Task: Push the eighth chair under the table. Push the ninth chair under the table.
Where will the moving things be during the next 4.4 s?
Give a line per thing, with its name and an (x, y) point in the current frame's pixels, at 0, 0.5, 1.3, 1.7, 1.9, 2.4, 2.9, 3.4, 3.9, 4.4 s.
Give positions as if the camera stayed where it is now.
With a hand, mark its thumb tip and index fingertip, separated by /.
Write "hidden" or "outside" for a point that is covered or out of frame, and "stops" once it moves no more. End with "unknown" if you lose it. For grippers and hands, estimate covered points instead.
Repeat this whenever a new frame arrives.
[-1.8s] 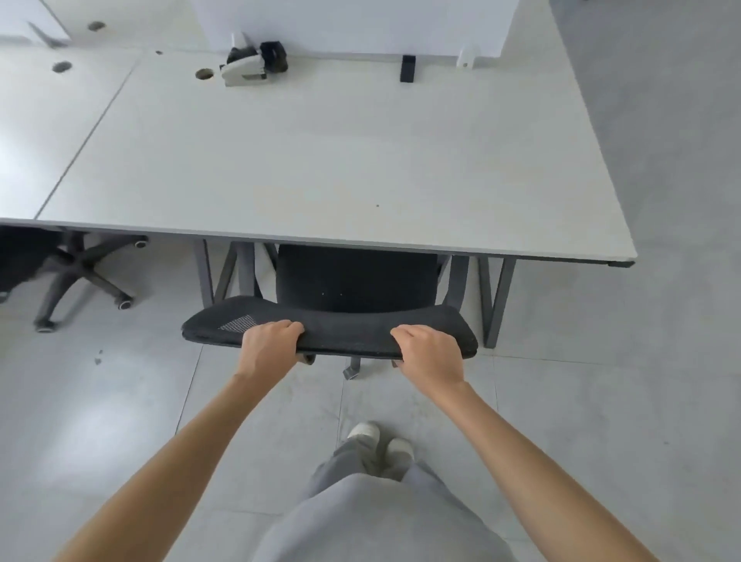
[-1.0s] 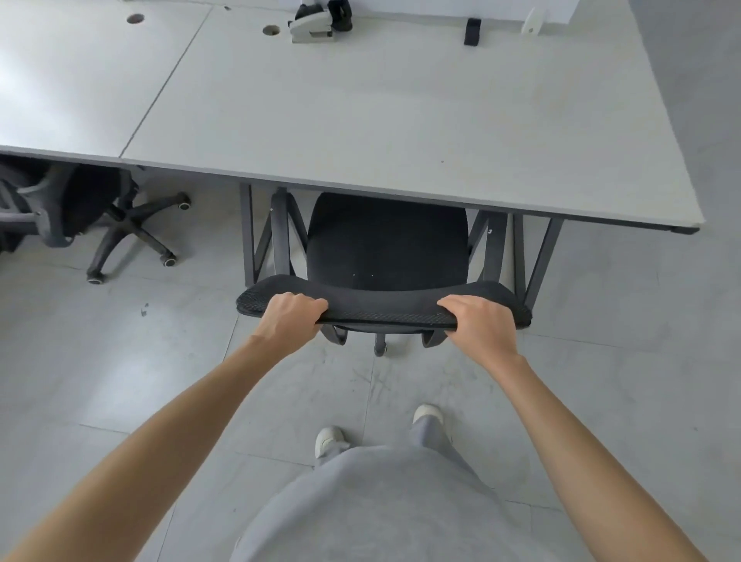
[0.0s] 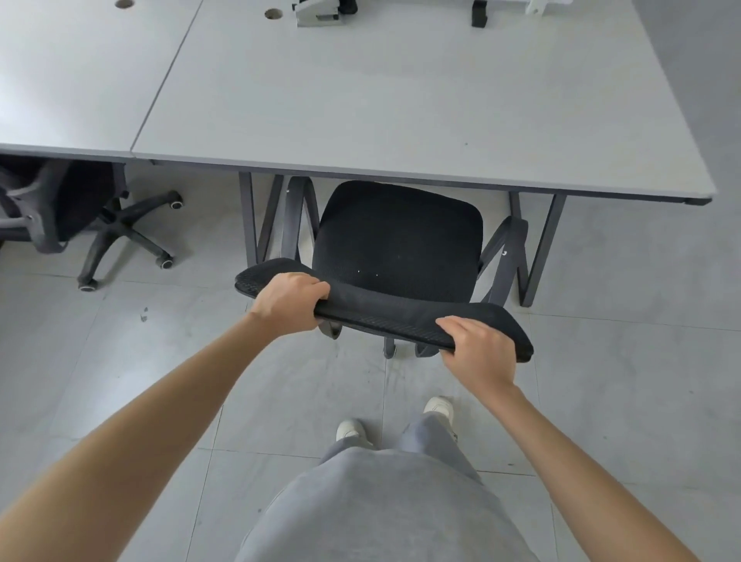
black mesh office chair with black base: (394, 278) (415, 219) (399, 191) (403, 188) (406, 189) (337, 253) (337, 253) (337, 253) hidden hidden
left hand: (309, 317)/(311, 308) (366, 244)/(362, 240) (339, 199)/(338, 192) (347, 204)/(343, 194) (370, 197)/(365, 184) (447, 257)/(466, 254) outside outside outside outside
right hand: (450, 355)/(441, 331) (484, 261)/(476, 243) (460, 225)/(454, 205) (458, 223)/(455, 201) (450, 202)/(454, 198) (539, 299)/(546, 280) outside outside outside outside

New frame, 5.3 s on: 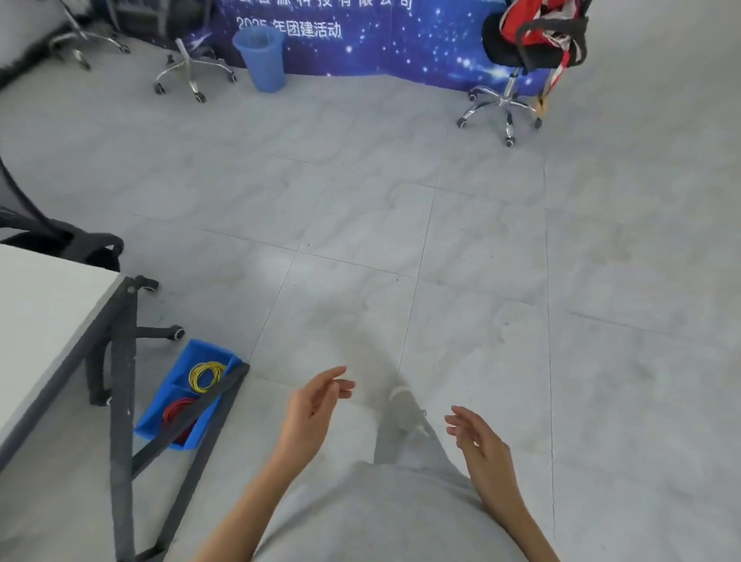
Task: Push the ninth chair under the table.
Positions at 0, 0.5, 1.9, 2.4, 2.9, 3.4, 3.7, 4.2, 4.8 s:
black mesh office chair with black base: (64, 249) (64, 249) (64, 249) (64, 249) (13, 251) (4, 258) outside (21, 246) outside
left hand: (332, 386)/(346, 371) (303, 248)/(309, 233) (110, 66)/(105, 59) outside outside outside outside outside outside
right hand: (457, 430)/(449, 413) (385, 189)/(375, 182) (155, 44)/(142, 39) outside outside outside outside outside outside

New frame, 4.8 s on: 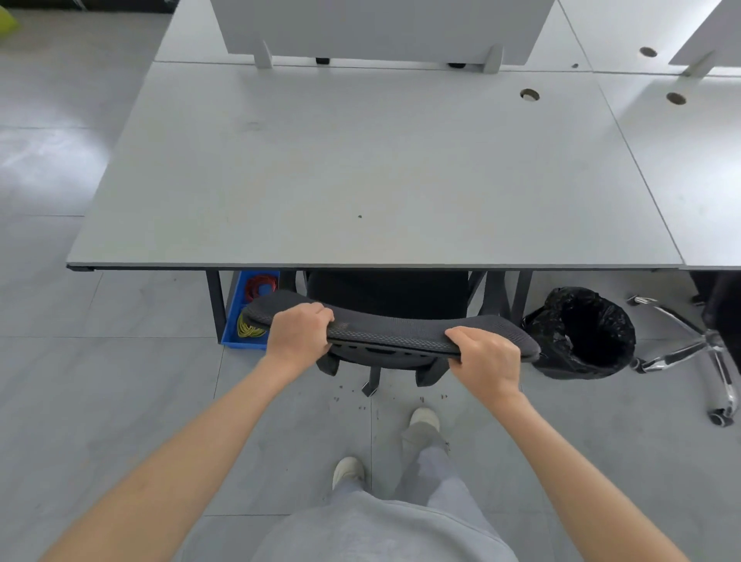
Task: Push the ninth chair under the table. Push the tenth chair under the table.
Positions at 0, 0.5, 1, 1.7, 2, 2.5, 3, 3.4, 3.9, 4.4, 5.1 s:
black mesh office chair with black base: (388, 324) (399, 307) (397, 309) (706, 313) stops
black mesh office chair with chrome base: (718, 324) (718, 324) (718, 324) (718, 324) (718, 324) (718, 324) (718, 324) (718, 324) (718, 324) outside outside
left hand: (322, 342)/(324, 328) (350, 317)/(354, 298) (351, 312)/(356, 292) (427, 302)/(450, 303) (569, 380)/(592, 390) outside outside outside outside outside outside
right hand: (458, 352)/(449, 343) (484, 319)/(482, 303) (483, 317)/(478, 301) (560, 342)/(544, 326) (625, 510)/(641, 487) outside outside outside outside outside outside

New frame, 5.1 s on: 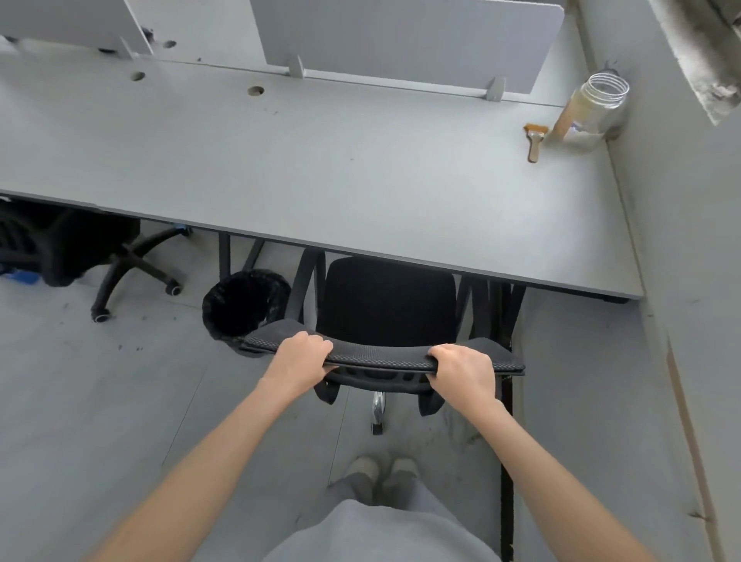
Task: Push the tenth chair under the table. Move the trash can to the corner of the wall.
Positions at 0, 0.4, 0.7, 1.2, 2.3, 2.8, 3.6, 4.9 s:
black mesh office chair with chrome base: (384, 342) (355, 347) (340, 357) (347, 388) (380, 324) (389, 319) (390, 315) (410, 289)
left hand: (335, 357)/(320, 351) (327, 416)/(315, 404) (271, 443)/(260, 424) (198, 470)/(197, 442) (311, 309)/(301, 299) (339, 283)/(329, 275) (339, 265)/(331, 257) (111, 319)/(126, 312)
right hand: (428, 361)/(429, 357) (428, 355)/(420, 345) (395, 429)/(396, 416) (334, 512)/(332, 485) (396, 327)/(394, 326) (424, 293)/(420, 289) (419, 278)/(418, 274) (240, 325)/(233, 318)

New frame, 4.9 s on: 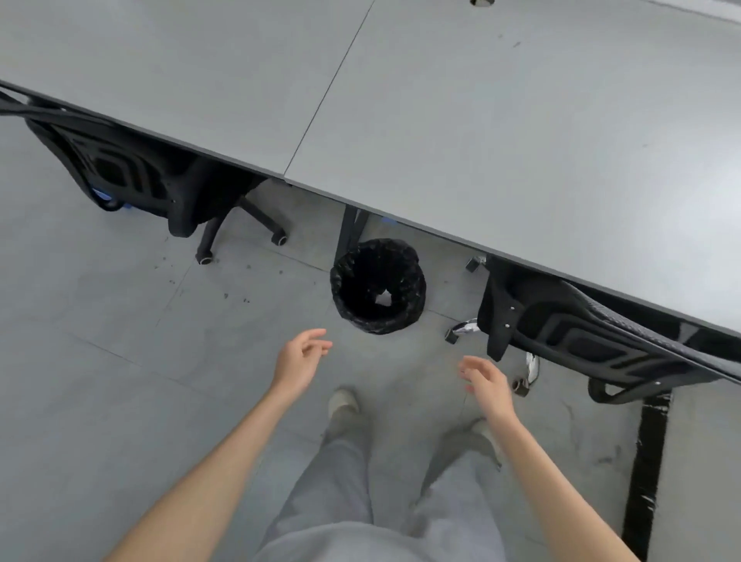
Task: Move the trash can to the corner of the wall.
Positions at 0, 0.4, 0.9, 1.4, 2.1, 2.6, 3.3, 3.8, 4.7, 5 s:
trash can with black liner: (379, 286) (379, 286) (375, 291) (378, 288) (374, 366) outside outside outside outside outside
left hand: (314, 347)/(325, 336) (312, 313)/(319, 307) (331, 284)/(329, 278) (338, 275)/(334, 271) (306, 338)/(311, 325) outside/(360, 549) outside outside outside outside
right hand: (468, 376)/(458, 364) (400, 334)/(399, 329) (406, 298)/(406, 302) (419, 285)/(419, 279) (447, 404)/(450, 390) outside outside outside outside outside

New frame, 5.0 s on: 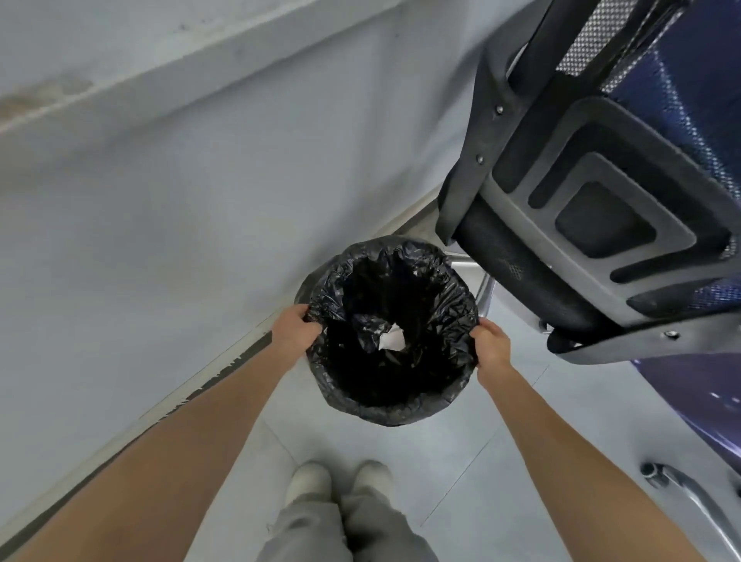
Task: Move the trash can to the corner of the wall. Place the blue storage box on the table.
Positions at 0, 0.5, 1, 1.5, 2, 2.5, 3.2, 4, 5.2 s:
trash can with black liner: (390, 330) (389, 301) (390, 290) (393, 289) (393, 289) (393, 289) hidden hidden hidden
left hand: (317, 329)/(316, 310) (334, 301)/(327, 282) (339, 282)/(326, 267) (349, 295)/(353, 286) outside/(587, 552) unknown
right hand: (473, 333)/(471, 317) (452, 305)/(454, 290) (454, 293)/(468, 287) (448, 321)/(447, 313) outside unknown

